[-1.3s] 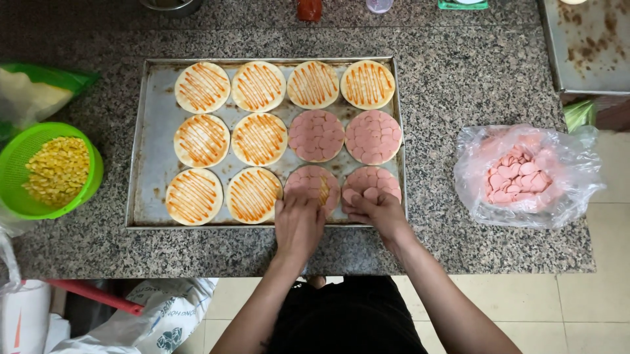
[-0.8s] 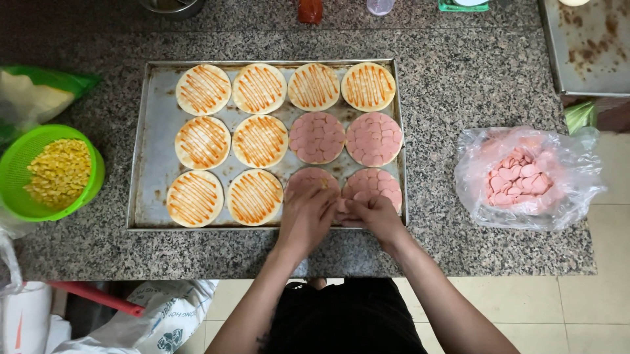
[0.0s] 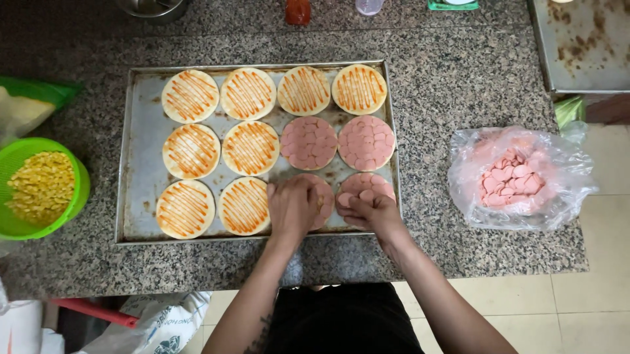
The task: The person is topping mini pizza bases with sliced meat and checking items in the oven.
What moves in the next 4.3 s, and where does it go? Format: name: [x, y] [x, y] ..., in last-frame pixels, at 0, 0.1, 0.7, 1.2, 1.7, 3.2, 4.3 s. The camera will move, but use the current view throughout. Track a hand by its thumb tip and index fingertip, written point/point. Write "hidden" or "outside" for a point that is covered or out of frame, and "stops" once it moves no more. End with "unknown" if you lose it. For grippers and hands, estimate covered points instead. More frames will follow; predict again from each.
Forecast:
round pink meat slice: [345, 200] [347, 199] [340, 197] [307, 201] hidden hidden hidden
left hand: [317, 191]/[311, 191] [314, 190]/[308, 192] [337, 191]/[334, 189] [310, 197]/[310, 192] [317, 193]/[311, 196] [316, 178]/[334, 180] [613, 243]/[577, 197]
right hand: [351, 198]/[353, 202] [351, 197]/[354, 202] [347, 196]/[349, 201] [355, 191]/[354, 195] [356, 192]/[351, 198] [415, 191]/[402, 191] outside/[547, 132]

